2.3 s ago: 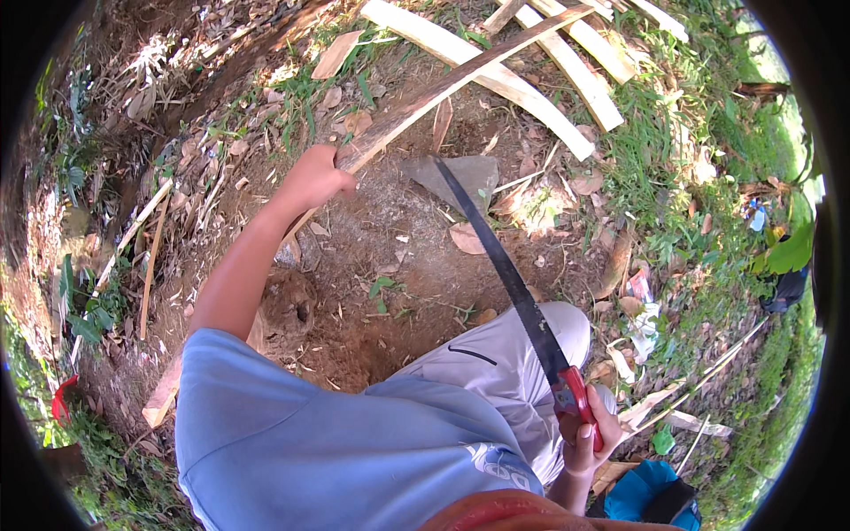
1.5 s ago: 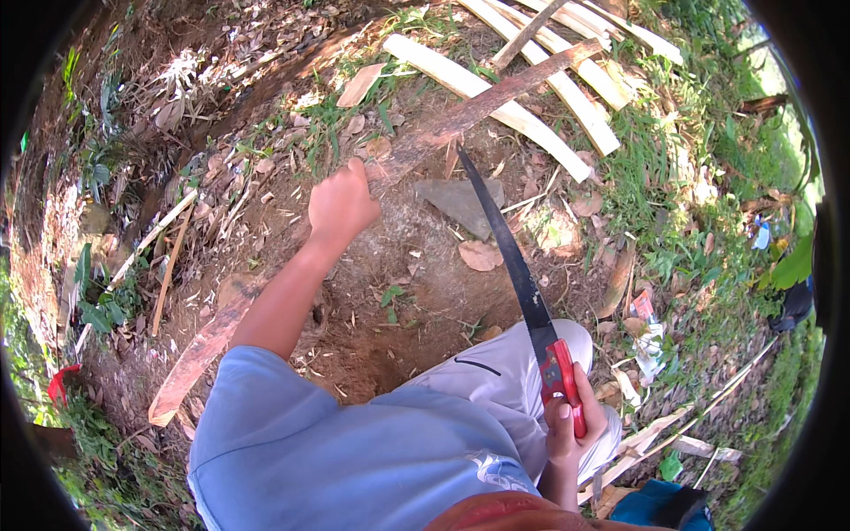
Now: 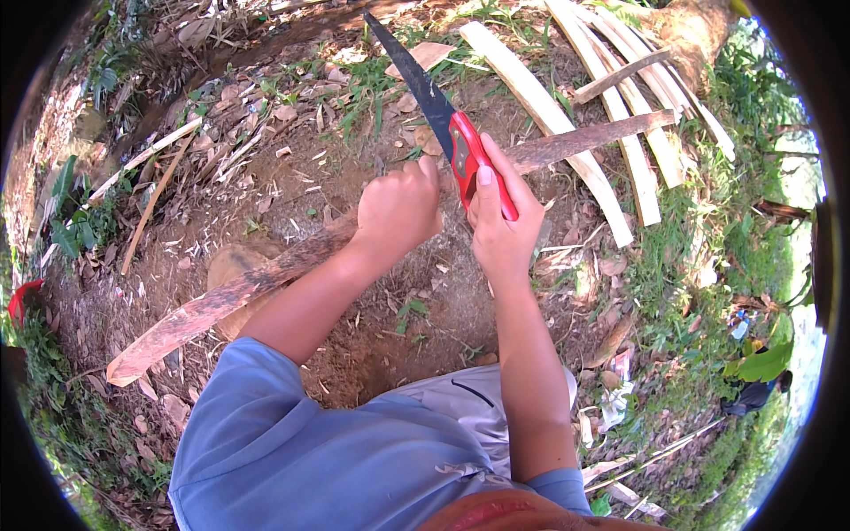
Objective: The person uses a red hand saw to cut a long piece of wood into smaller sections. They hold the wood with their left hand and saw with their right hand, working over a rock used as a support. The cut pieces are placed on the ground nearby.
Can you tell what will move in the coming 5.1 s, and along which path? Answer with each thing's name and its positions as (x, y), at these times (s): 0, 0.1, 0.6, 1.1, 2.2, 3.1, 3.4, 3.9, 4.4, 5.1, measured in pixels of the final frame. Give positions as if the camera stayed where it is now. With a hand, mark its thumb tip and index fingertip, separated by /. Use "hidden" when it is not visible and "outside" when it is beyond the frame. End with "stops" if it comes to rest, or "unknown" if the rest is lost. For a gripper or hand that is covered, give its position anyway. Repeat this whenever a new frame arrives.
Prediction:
red-handled hand saw: (442, 122) (441, 123) (442, 128) (509, 258) (524, 284) (539, 264) (528, 276) (526, 246) (515, 215) (434, 143)
left hand: (422, 200)/(418, 183) (421, 199)/(417, 184) (417, 193)/(414, 184) (411, 196)/(404, 181) (412, 195)/(410, 181) (411, 194)/(408, 175) (414, 194)/(412, 178) (415, 202)/(412, 192) (418, 205)/(418, 198) (423, 209)/(423, 202)
right hand: (480, 173)/(482, 145) (479, 173)/(481, 145) (479, 189)/(482, 157) (543, 339)/(551, 303) (575, 383)/(583, 336) (581, 349)/(592, 304) (572, 371)/(590, 319) (595, 331)/(598, 271) (609, 243)/(601, 208) (461, 145)/(461, 132)

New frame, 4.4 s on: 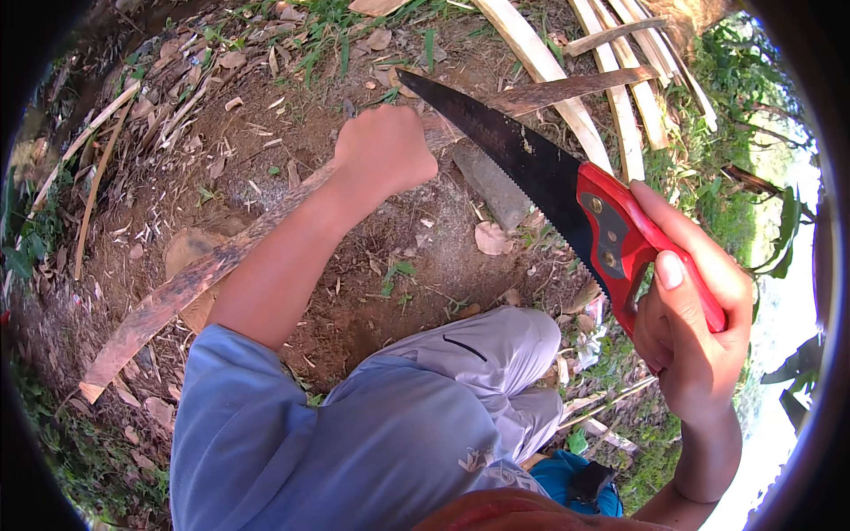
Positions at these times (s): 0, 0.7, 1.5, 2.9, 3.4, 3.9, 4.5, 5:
red-handled hand saw: (558, 194) (435, 90) (520, 156) (561, 270) (473, 124) (543, 249) (513, 215) (558, 300)
left hand: (404, 158)/(401, 149) (411, 163)/(408, 153) (405, 155)/(390, 137) (407, 159)/(389, 150) (409, 155)/(393, 148) (407, 161)/(389, 152) (406, 161)/(388, 150) (401, 155)/(389, 137)
right hand: (668, 249)/(645, 197) (472, 96)/(467, 78) (543, 231)/(553, 189) (608, 353)/(610, 310) (517, 179)/(510, 147) (590, 328)/(589, 281) (552, 291)/(555, 250) (578, 372)/(594, 338)

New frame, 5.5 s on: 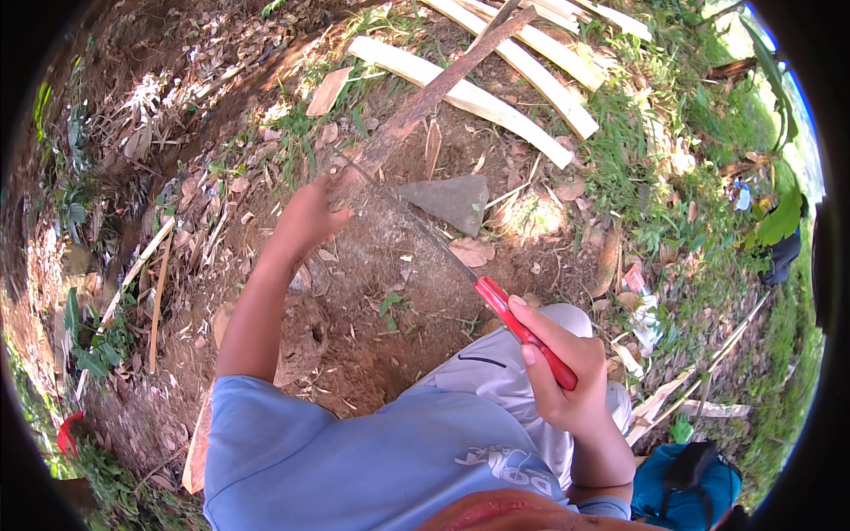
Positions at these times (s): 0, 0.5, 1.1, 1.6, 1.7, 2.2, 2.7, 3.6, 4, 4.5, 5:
red-handled hand saw: (465, 271) (458, 244) (434, 186) (328, 136) (327, 135) (334, 141) (424, 210) (548, 267) (446, 211) (394, 166) (383, 153)
long wooden plank with bark on one side: (335, 192) (324, 201) (326, 201) (332, 204) (332, 205) (327, 210) (330, 204) (353, 225) (350, 228) (357, 241) (351, 243)
left hand: (350, 211)/(332, 191) (353, 207)/(331, 214) (357, 209)/(340, 210) (357, 210)/(334, 220) (359, 211)/(333, 220) (363, 195)/(337, 222) (365, 201)/(331, 227) (374, 224)/(351, 209) (367, 231)/(350, 213) (379, 231)/(358, 219) (385, 224)/(361, 219)
right hand: (527, 349)/(521, 300) (532, 316)/(523, 272) (514, 294)/(508, 245) (372, 158)/(366, 136) (370, 159)/(363, 138) (387, 184)/(376, 156) (492, 258)/(480, 232) (611, 376)/(614, 331) (511, 272)/(506, 233) (447, 193)/(444, 162) (436, 188)/(433, 162)

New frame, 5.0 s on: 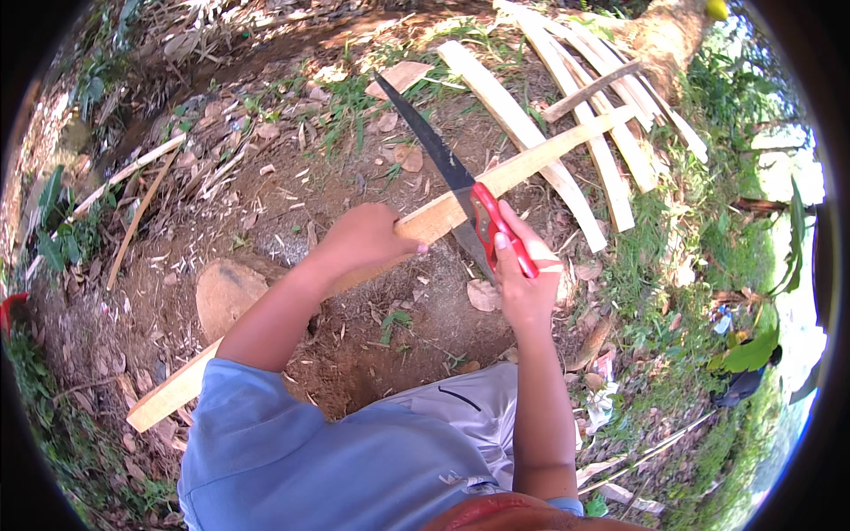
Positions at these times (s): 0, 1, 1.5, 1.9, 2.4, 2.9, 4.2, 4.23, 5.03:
red-handled hand saw: (458, 179) (433, 173) (417, 163) (428, 177) (465, 214) (625, 380) (428, 161) (427, 161) (429, 170)
long wooden plank with bark on one side: (379, 248) (382, 238) (384, 240) (387, 241) (379, 227) (386, 230) (386, 239) stops
left hand: (423, 245)/(396, 227) (410, 241)/(399, 222) (411, 238)/(398, 224) (423, 233)/(403, 225) (426, 225)/(397, 220) (430, 228)/(395, 223) (430, 242)/(397, 224) stops
right hand: (497, 237)/(501, 209) (473, 212)/(477, 182) (451, 192)/(450, 165) (467, 213)/(466, 184) (509, 269)/(509, 237) (669, 488)/(687, 446) (468, 196)/(465, 174) (467, 197)/(464, 174) (472, 217)/(470, 191)

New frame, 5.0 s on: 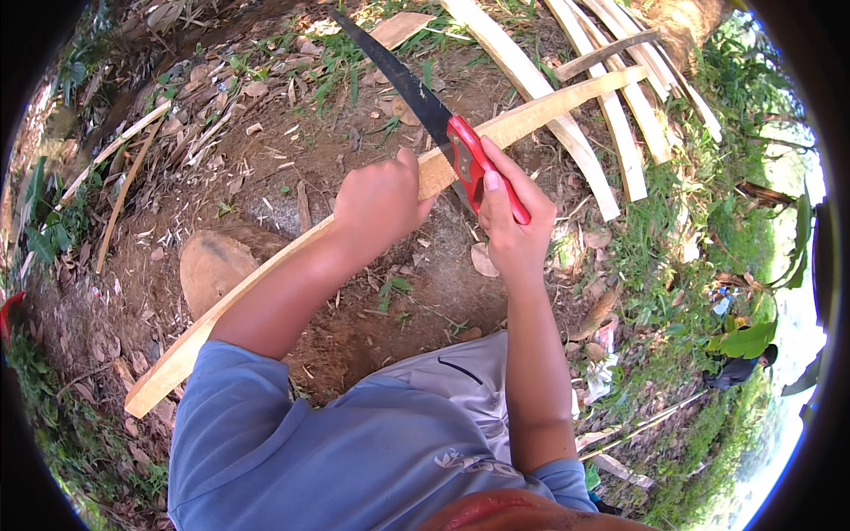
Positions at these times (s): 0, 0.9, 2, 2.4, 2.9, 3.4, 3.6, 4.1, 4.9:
red-handled hand saw: (437, 122) (446, 135) (469, 160) (468, 167) (481, 191) (465, 132) (439, 119) (462, 155) (495, 180)
long wooden plank with bark on one side: (385, 196) (386, 200) (387, 200) (387, 200) (393, 209) (392, 213) (393, 217) (393, 218) (391, 209)
left hand: (429, 201)/(397, 177) (427, 206)/(397, 179) (425, 206)/(397, 179) (424, 204)/(396, 180) (424, 218)/(399, 189) (430, 221)/(406, 194) stops
right hand: (486, 176)/(484, 148) (494, 196)/(492, 166) (521, 226)/(518, 195) (516, 237)/(515, 202) (520, 264)/(525, 225) (508, 177)/(504, 148) (479, 158)/(478, 134) (510, 213)/(507, 184) (545, 249)/(542, 214)

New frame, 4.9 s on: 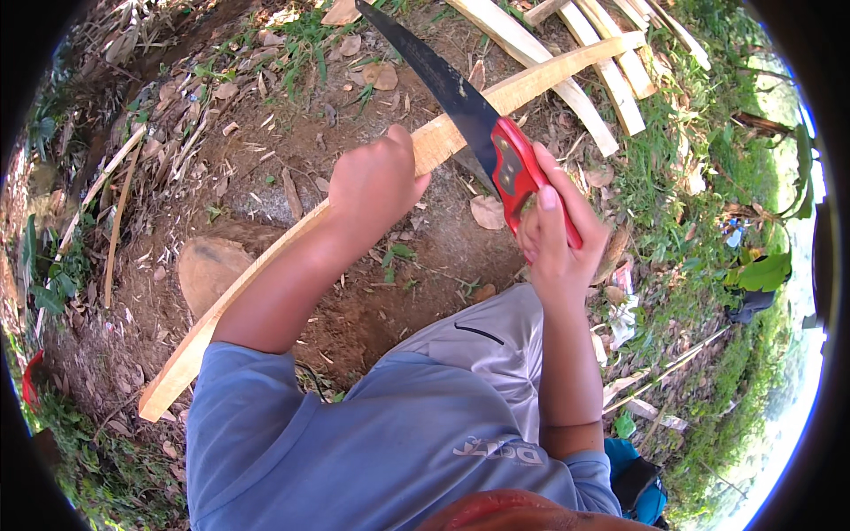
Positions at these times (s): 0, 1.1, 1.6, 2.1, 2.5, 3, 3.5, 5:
red-handled hand saw: (478, 125) (421, 94) (599, 240) (611, 275) (531, 151) (439, 57) (410, 47) (424, 74)
long wooden plank with bark on one side: (379, 177) (383, 184) (383, 186) (374, 165) (364, 131) (370, 141) (369, 146) (373, 153)
left hand: (421, 178)/(391, 159) (427, 181)/(394, 160) (429, 185)/(394, 164) (415, 164)/(379, 144) (391, 140)/(371, 118) (401, 147)/(379, 124) (407, 150)/(380, 126) (411, 156)/(382, 129)
right hand: (545, 190)/(535, 154) (469, 108)/(462, 94) (696, 324)/(682, 274) (667, 420)/(676, 360) (573, 238)/(578, 198) (482, 106)/(483, 80) (457, 81)/(454, 58) (464, 127)/(463, 94)

